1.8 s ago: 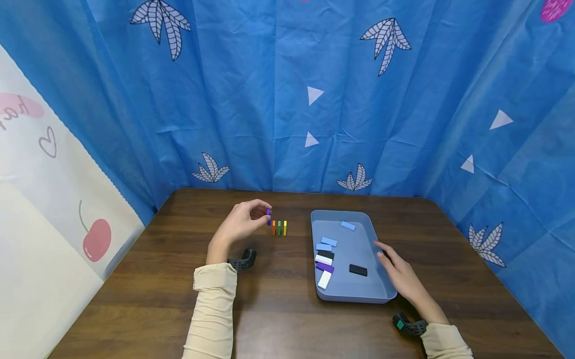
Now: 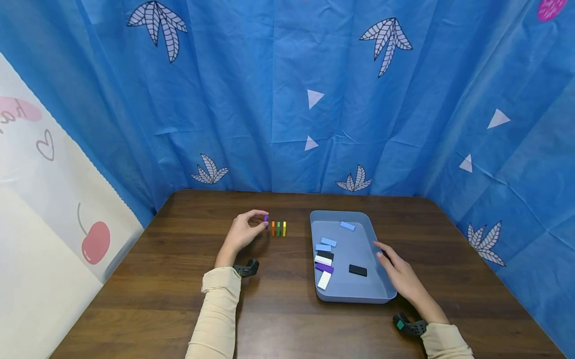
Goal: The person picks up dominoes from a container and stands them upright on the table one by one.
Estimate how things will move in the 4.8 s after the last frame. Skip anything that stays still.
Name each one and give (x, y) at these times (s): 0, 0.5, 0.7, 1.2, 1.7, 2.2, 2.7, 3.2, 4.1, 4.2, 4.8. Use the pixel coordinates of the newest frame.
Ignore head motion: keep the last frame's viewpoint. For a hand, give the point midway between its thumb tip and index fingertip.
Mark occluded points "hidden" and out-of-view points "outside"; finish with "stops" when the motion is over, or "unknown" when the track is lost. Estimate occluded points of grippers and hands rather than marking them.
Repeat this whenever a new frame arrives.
left hand: (266, 221) (266, 224) (266, 225) (267, 227) (267, 227) (268, 228) (268, 229) (268, 229) (264, 217) (264, 215) (273, 209)

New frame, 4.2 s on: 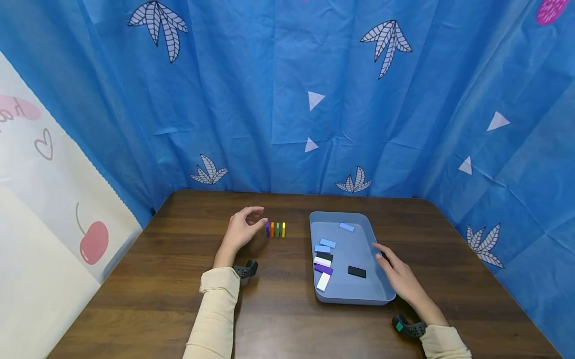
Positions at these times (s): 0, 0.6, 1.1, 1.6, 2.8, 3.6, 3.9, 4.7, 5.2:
left hand: (264, 216) (273, 210) (282, 210) (291, 211) (327, 233) (340, 246) (345, 251) (361, 268) (363, 273)

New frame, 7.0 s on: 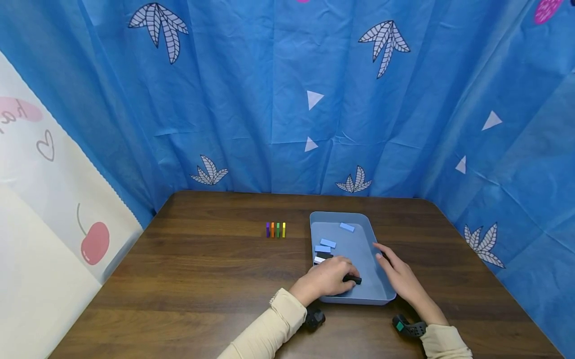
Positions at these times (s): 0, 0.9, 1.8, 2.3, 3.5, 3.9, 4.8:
black domino: (353, 278) (353, 282) (355, 275) (354, 277) (357, 293) (356, 290) (355, 282)
left hand: (357, 285) (358, 287) (359, 279) (356, 283) (361, 297) (361, 295) (360, 288)

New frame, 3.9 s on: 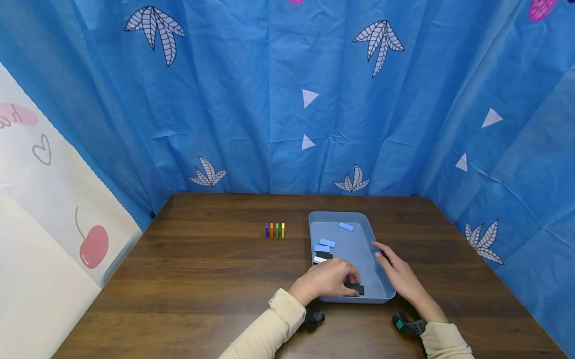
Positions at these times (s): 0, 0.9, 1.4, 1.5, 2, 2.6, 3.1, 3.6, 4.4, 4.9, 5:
black domino: (355, 288) (354, 281) (355, 278) (355, 278) (357, 274) (355, 268) (354, 264) (354, 261) (345, 254) (341, 252) (340, 251)
left hand: (360, 293) (359, 286) (361, 284) (361, 284) (363, 278) (360, 274) (359, 269) (358, 266) (348, 259) (343, 257) (342, 256)

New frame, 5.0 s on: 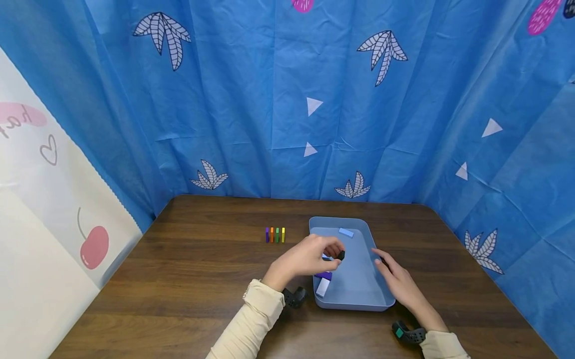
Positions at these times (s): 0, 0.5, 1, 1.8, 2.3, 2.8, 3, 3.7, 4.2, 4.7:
black domino: (341, 256) (336, 253) (331, 247) (315, 235) (307, 230) (299, 228) (296, 227) (286, 223) (277, 220) (269, 218)
left hand: (342, 261) (337, 257) (332, 251) (316, 239) (308, 234) (300, 231) (296, 230) (286, 224) (278, 222) (269, 218)

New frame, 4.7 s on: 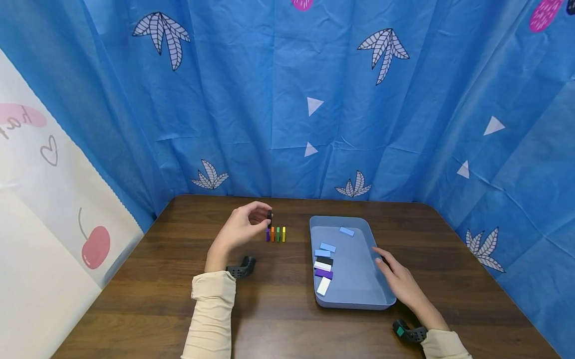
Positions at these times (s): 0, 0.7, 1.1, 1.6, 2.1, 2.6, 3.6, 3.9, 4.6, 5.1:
black domino: (270, 217) (265, 218) (263, 218) (263, 221) (261, 223) (260, 224) (260, 233) stops
left hand: (269, 218) (263, 218) (262, 218) (261, 220) (260, 222) (259, 224) (259, 233) stops

